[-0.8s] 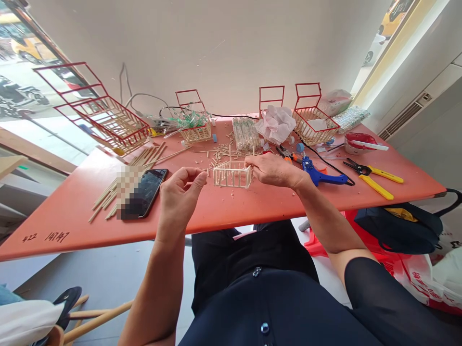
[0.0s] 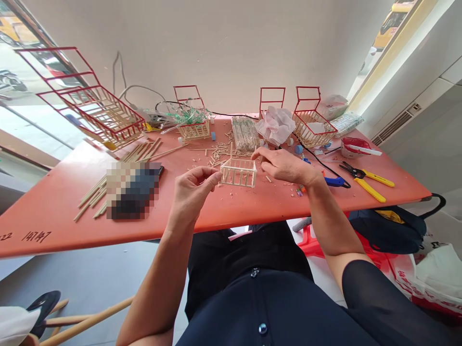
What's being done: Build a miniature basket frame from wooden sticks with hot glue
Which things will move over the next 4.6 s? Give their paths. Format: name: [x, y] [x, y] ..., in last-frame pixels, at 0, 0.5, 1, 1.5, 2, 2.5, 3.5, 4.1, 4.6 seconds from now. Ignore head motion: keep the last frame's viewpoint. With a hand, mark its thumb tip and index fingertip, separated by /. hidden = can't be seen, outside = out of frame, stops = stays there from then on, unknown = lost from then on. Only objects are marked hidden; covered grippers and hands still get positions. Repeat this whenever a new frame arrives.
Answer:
left hand: [222, 175]/[221, 176] [226, 169]/[224, 171] [226, 166]/[226, 168] [226, 173]/[229, 176] [222, 176]/[224, 178] [224, 176]/[226, 181] [224, 175]/[224, 182] [219, 174]/[220, 175] [224, 182]/[226, 184]
right hand: [263, 163]/[251, 160] [243, 163]/[245, 171] [242, 164]/[244, 171] [239, 167]/[244, 170] [235, 172]/[239, 177] [231, 171]/[237, 176] [231, 171]/[237, 176] [237, 168]/[243, 172] [243, 162]/[246, 166]

